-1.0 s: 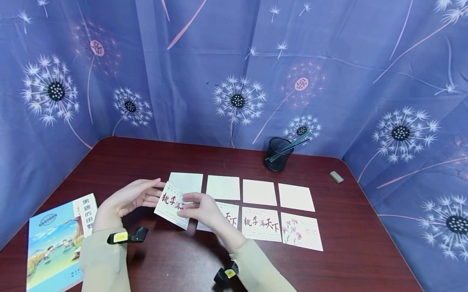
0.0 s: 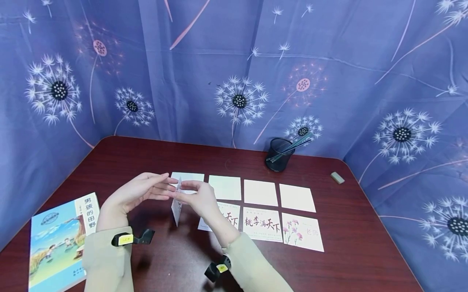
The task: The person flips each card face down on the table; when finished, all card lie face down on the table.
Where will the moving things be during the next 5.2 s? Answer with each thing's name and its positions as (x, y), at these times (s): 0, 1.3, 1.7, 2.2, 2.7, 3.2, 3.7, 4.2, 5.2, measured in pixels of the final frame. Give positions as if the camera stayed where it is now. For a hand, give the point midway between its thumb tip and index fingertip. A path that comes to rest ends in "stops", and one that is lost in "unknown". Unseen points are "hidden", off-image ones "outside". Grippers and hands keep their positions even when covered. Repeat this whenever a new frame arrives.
white card with red calligraphy: (177, 204) (175, 209) (175, 211) (175, 212) (177, 215) stops
left hand: (175, 180) (175, 190) (175, 192) (175, 193) (180, 191) (199, 193) (204, 194) (205, 195) (199, 193)
right hand: (178, 188) (192, 202) (196, 206) (197, 208) (207, 204) (228, 203) (243, 206) (242, 208) (240, 210)

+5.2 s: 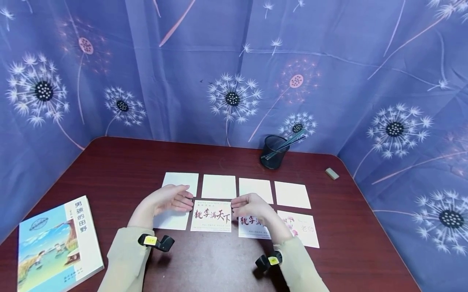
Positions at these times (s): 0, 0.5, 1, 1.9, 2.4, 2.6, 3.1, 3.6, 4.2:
left hand: (193, 193) (195, 193) (195, 193) (195, 195) (194, 194) (194, 193) (197, 195) (200, 191) (206, 187)
right hand: (235, 209) (235, 211) (236, 208) (235, 210) (235, 209) (235, 209) (234, 209) (231, 206) (213, 192)

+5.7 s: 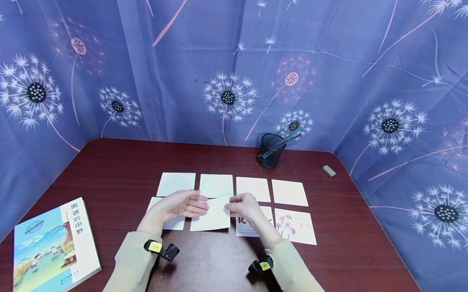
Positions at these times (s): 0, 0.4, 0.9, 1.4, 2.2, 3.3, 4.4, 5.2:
white card with red calligraphy: (254, 221) (254, 221) (254, 221) (254, 221) (255, 221) (254, 220) (253, 213) (251, 210)
left hand: (205, 197) (205, 198) (212, 196) (229, 196) (233, 199) (233, 200) (237, 195) (244, 190)
right hand: (229, 205) (231, 207) (245, 205) (271, 203) (272, 209) (272, 208) (253, 203) (253, 193)

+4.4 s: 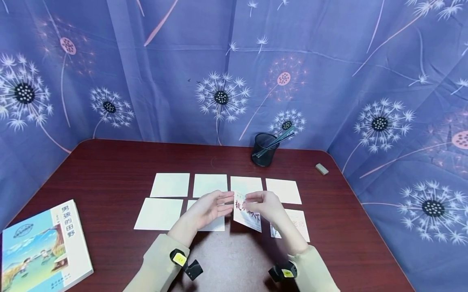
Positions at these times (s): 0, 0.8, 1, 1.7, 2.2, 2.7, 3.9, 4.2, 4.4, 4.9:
left hand: (231, 195) (238, 189) (242, 193) (234, 204) (234, 205) (244, 204) (269, 203) stops
right hand: (247, 202) (247, 192) (252, 193) (267, 207) (267, 210) (279, 208) (305, 214) stops

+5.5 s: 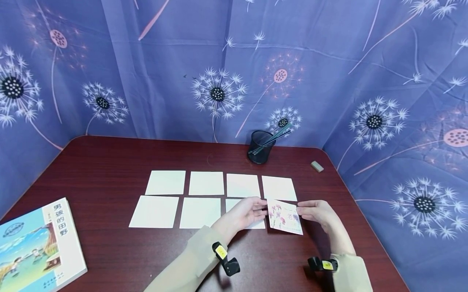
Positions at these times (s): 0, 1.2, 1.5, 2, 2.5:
white card with pink flowers: (284, 217) (284, 211) (285, 210) (293, 206) (290, 213)
left hand: (268, 204) (275, 195) (278, 195) (277, 196) (273, 207)
right hand: (300, 208) (281, 193) (282, 194) (301, 192) (302, 207)

